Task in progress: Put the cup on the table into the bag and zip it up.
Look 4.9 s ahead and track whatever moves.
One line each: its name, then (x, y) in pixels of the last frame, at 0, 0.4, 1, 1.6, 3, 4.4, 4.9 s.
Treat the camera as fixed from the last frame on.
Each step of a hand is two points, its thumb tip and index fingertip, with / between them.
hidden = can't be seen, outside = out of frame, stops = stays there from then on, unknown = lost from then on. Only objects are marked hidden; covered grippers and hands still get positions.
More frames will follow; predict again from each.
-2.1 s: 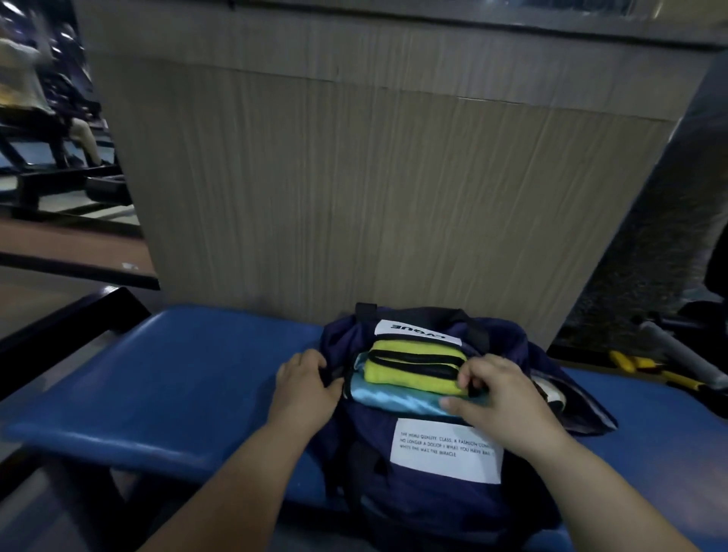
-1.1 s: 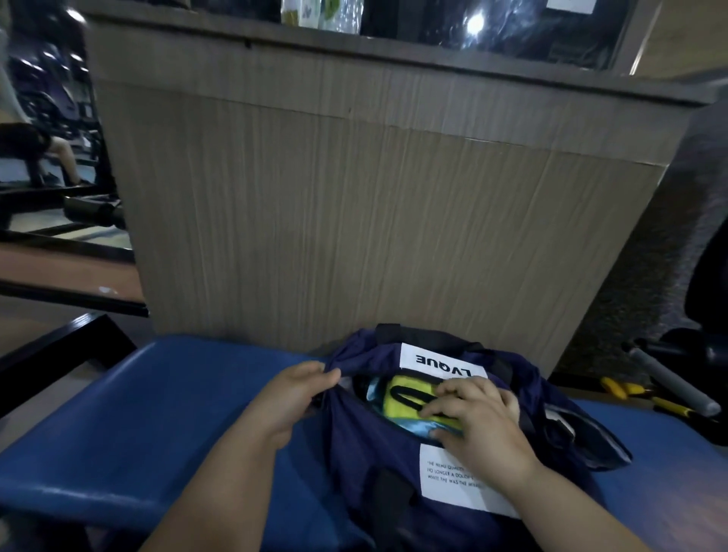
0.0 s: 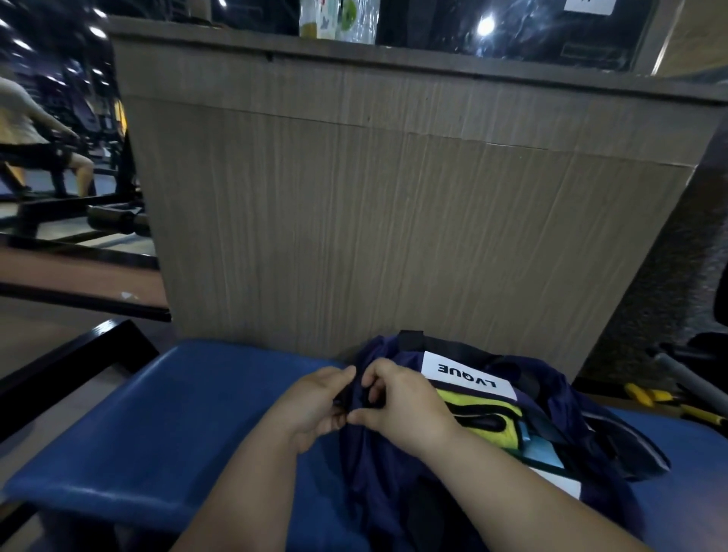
navy duffel bag: (478, 450) (479, 454) (481, 443) (479, 443) (471, 431) (460, 423) (444, 424)
left hand: (355, 366)/(365, 383) (371, 383)/(364, 388) (347, 358)/(350, 371) (484, 411)/(478, 373) (613, 417)/(597, 396) (565, 417)/(571, 416) (556, 423)/(579, 428)
right hand: (346, 419)/(363, 387) (374, 398)/(368, 387) (427, 376)/(425, 364) (481, 392)/(483, 382) (606, 423)/(622, 419) (586, 412)/(580, 414) (576, 411)/(567, 425)

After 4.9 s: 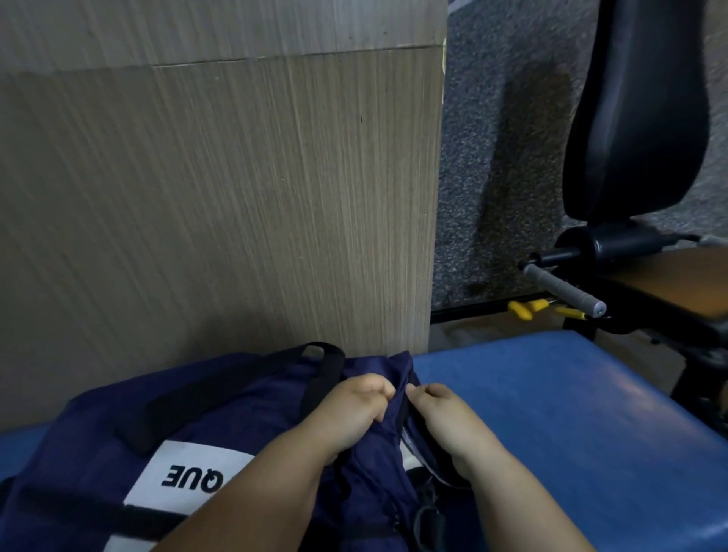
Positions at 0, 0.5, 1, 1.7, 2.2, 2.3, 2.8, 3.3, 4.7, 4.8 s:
navy duffel bag: (227, 472) (229, 481) (228, 474) (239, 467) (236, 467) (240, 466) (244, 464) (251, 477) (255, 459) (249, 466)
left hand: (378, 410)/(398, 409) (396, 367)/(389, 400) (413, 370)/(394, 392) (400, 352)/(418, 346) (396, 365)/(407, 370) (398, 362)/(402, 370) (404, 364)/(421, 366) (385, 361)/(387, 360) (354, 374)/(365, 377) (381, 393)/(392, 392)
right hand: (404, 383)/(401, 400) (415, 376)/(416, 398) (404, 384)/(414, 414) (408, 381)/(435, 409) (415, 377)/(439, 409) (414, 375)/(441, 411) (415, 379)/(433, 409) (406, 380)/(428, 417) (442, 435)/(449, 455) (444, 433)/(446, 443)

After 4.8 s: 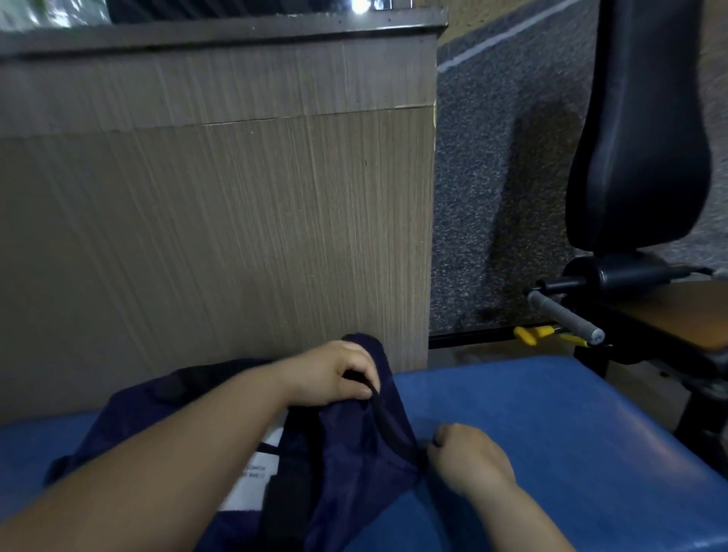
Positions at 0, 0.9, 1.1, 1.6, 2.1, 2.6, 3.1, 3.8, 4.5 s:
navy duffel bag: (256, 450) (243, 464) (242, 464) (246, 473) (245, 475) (242, 479) (243, 480) (242, 481) (237, 480)
left hand: (371, 394)/(381, 394) (364, 393)/(373, 376) (352, 441)/(361, 403) (312, 393)/(301, 389) (305, 420)/(313, 416) (313, 456)/(305, 452) (357, 475)/(350, 470) (397, 446)/(376, 447) (356, 425)/(334, 444)
right hand: (429, 437)/(432, 448) (423, 425)/(425, 407) (423, 422)/(423, 391) (368, 420)/(364, 387) (383, 438)/(369, 428) (391, 449)/(385, 446) (404, 451)/(384, 450) (384, 459)/(383, 446) (397, 439)/(399, 433)

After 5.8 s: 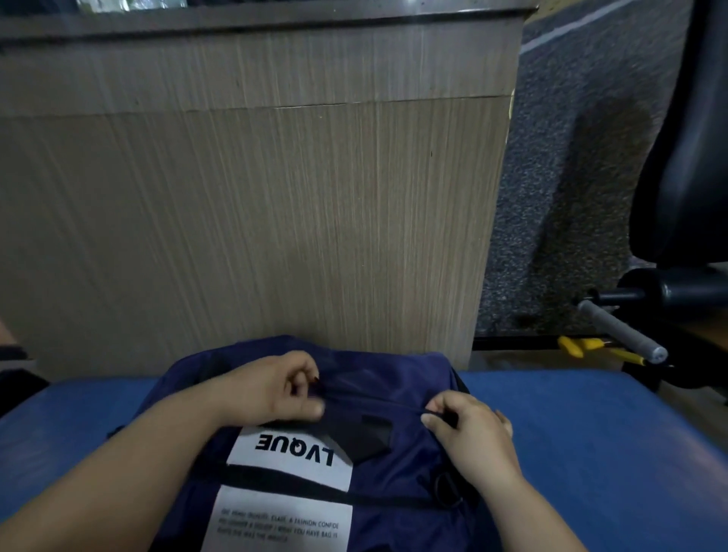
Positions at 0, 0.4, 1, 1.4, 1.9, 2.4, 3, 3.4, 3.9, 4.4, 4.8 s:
navy duffel bag: (313, 455) (314, 462) (290, 473) (280, 478) (267, 472) (276, 460) (286, 457) (274, 456) (264, 465) (276, 461) (253, 435)
left hand: (324, 409)/(319, 382) (306, 381)/(281, 370) (202, 530)/(259, 408) (224, 479)/(259, 419) (211, 453)/(227, 399) (160, 513)/(194, 472) (206, 397)/(186, 415) (201, 414)/(201, 407) (189, 436)/(210, 399) (160, 472)/(152, 391) (130, 418)/(163, 412)
right hand: (423, 407)/(430, 414) (389, 410)/(397, 394) outside/(301, 449) outside/(306, 449) (292, 455)/(309, 440) (313, 397)/(334, 414) (123, 527)/(144, 414) (219, 459)/(235, 444) (270, 380)/(226, 341) (217, 481)/(207, 406) (245, 386)/(237, 365)

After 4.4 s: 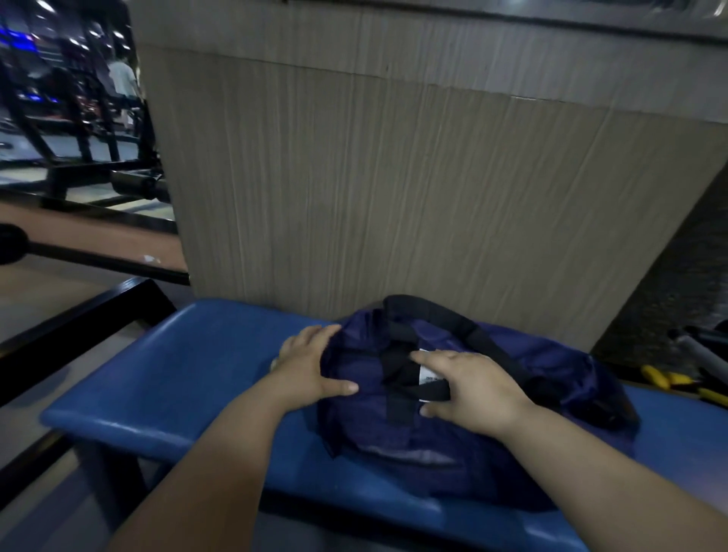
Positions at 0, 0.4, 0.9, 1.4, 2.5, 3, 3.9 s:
navy duffel bag: (466, 404) (463, 377) (485, 374) (496, 370) (494, 369) (482, 364) (485, 379)
left hand: (357, 389)/(339, 322) (368, 339)/(355, 342) (389, 307)/(373, 347) (398, 300)/(405, 335) (382, 305)/(382, 324) (365, 297)/(368, 317) (388, 317)/(364, 310)
right hand: (417, 407)/(404, 345) (455, 336)/(454, 317) (458, 338)/(447, 271) (396, 372)/(412, 338) (443, 351)/(465, 377) (491, 359)/(520, 387) (535, 329)/(558, 307)

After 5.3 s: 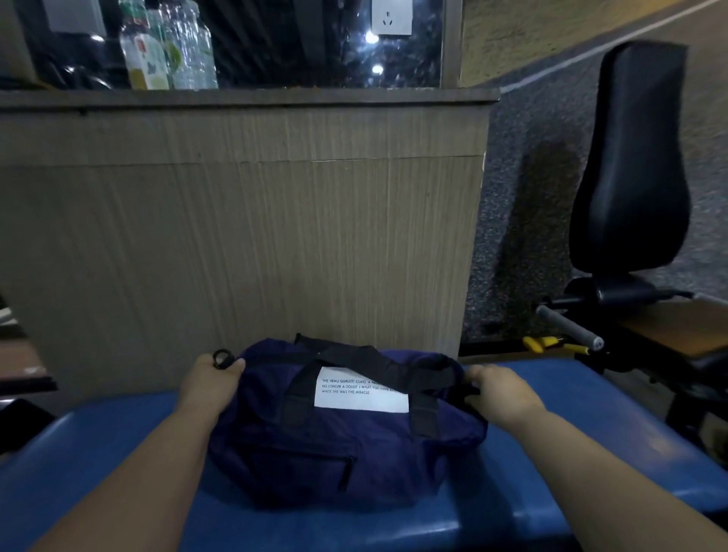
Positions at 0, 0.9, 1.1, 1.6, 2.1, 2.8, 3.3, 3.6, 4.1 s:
navy duffel bag: (347, 421) (351, 426) (352, 426) (378, 378) (389, 428) (378, 411) (373, 411) (382, 414) (377, 409)
left hand: (241, 357)/(231, 368) (254, 355)/(223, 362) (243, 352)/(222, 362) (237, 283)/(227, 295) (341, 323)/(341, 300) (393, 389)/(385, 372) (401, 393)/(394, 376) (426, 400)/(404, 393) (504, 352)/(489, 335)
right hand: (469, 396)/(461, 382) (477, 366)/(474, 363) (453, 385)/(466, 373) (495, 269)/(486, 287) (450, 299)/(472, 280) (404, 391)/(412, 378) (407, 410)/(415, 394) (439, 431)/(440, 404) (476, 383)/(481, 340)

